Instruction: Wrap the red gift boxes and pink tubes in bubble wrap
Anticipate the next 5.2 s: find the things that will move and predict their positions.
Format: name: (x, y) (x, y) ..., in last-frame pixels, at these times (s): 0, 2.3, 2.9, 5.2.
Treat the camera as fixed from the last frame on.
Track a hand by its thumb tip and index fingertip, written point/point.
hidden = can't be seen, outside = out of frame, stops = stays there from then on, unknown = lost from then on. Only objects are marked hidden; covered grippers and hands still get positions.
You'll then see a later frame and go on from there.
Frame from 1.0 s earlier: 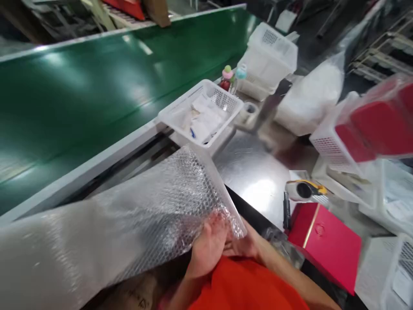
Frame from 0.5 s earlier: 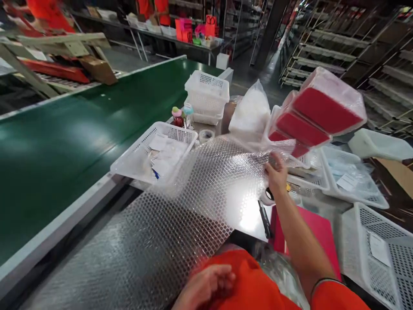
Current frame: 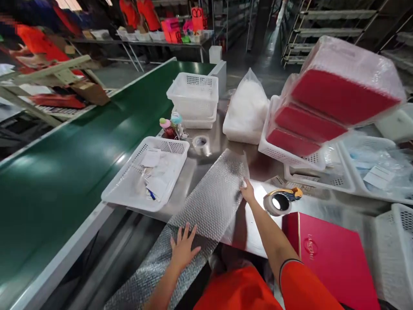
red gift box: (329, 258) (235, 178) (242, 190) (204, 202)
bubble wrap sheet: (200, 211) (193, 201) (186, 235) hidden
left hand: (193, 243)/(195, 225) (188, 223)/(190, 216) (201, 231)/(202, 217) unknown

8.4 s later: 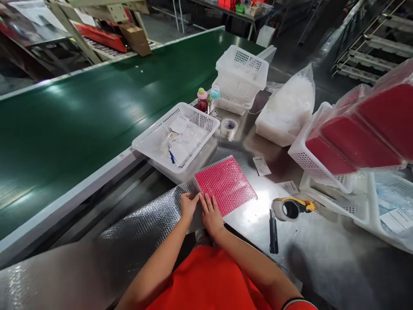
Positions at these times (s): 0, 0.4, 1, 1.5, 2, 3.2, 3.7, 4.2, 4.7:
red gift box: (225, 186) (225, 186) (236, 181) (248, 174) (258, 172) (229, 186) (229, 183) (240, 176) (240, 176)
bubble wrap sheet: (169, 215) (173, 209) (197, 201) (205, 193) (203, 196) (184, 206) (173, 217) (186, 204) (191, 207)
black utility knife: (273, 232) (273, 232) (273, 232) (273, 232) (273, 232) (273, 232) (273, 232) (273, 232) (273, 224)
left hand: (201, 193)/(196, 192) (205, 191)/(203, 198) (221, 185)/(218, 190) (230, 181)/(226, 185) (235, 179)/(234, 182) (212, 190)/(215, 195) (201, 202)/(205, 198) (211, 215)/(217, 203) (204, 199)/(206, 186)
right hand: (202, 213)/(197, 201) (201, 218)/(198, 207) (257, 179)/(253, 175) (270, 177)/(268, 168) (273, 182)/(275, 169) (231, 207)/(230, 198) (215, 208)/(213, 204) (228, 202)/(226, 198) (273, 232)/(276, 230)

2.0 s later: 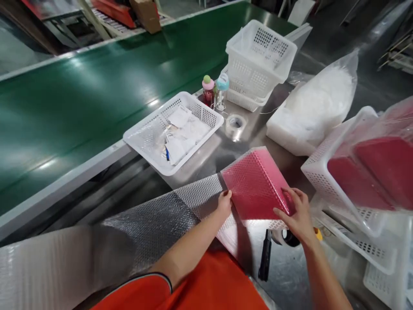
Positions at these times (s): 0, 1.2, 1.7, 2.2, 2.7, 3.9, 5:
red gift box: (258, 185) (219, 200) (222, 193) (237, 186) stops
bubble wrap sheet: (190, 205) (165, 216) (157, 220) (174, 208) (179, 211) (179, 212) (223, 202)
black utility knife: (265, 256) (265, 256) (265, 256) (265, 256) (267, 246) (222, 250) (286, 299)
left hand: (232, 188)/(230, 190) (202, 199)/(204, 204) (189, 209)/(195, 204) (199, 223)/(207, 211) (194, 205)/(198, 190) (191, 204)/(190, 185) unknown
right hand: (274, 205)/(280, 189) (214, 231)/(215, 220) (202, 219)/(201, 213) (218, 215)/(217, 209) (265, 257)/(269, 253) (234, 263)/(230, 249) (248, 188)/(264, 177)

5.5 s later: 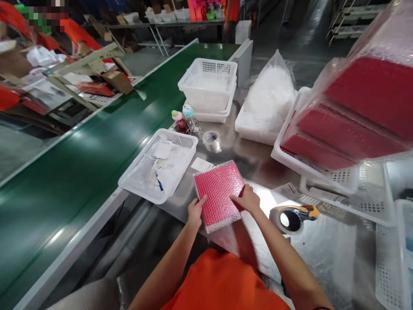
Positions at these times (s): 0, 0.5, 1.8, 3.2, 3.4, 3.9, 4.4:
red gift box: (220, 195) (221, 199) (214, 210) (223, 211) (220, 207) (218, 202) (250, 214)
bubble wrap sheet: (220, 202) (218, 201) (208, 212) (219, 213) (217, 209) (218, 202) (249, 219)
yellow tape dispenser: (292, 217) (292, 217) hidden (241, 267) (270, 274) (325, 273) (328, 263)
left hand: (208, 193)/(206, 196) (223, 202)/(224, 186) (214, 224)/(222, 216) (221, 232)/(223, 195) (231, 221)/(228, 189) (215, 201)/(206, 169) (230, 196)/(229, 192)

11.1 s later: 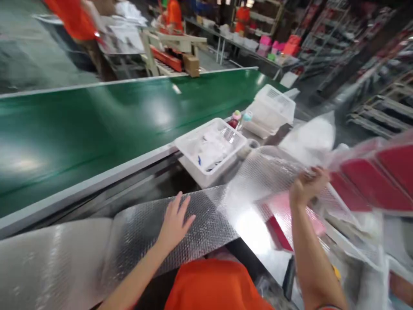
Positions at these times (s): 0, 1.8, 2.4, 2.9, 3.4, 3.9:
red gift box: (288, 221) (270, 241) (253, 188) (261, 191) (256, 199) (253, 199)
bubble wrap sheet: (288, 221) (270, 241) (250, 190) (261, 193) (256, 201) (253, 201)
bubble wrap sheet: (223, 211) hidden hidden (206, 216) (196, 223) (193, 225)
right hand: (303, 173)/(309, 167) (323, 286)/(319, 279) (281, 208)/(274, 206) (272, 200)/(274, 205) (265, 210)/(270, 215) (261, 208)/(266, 214)

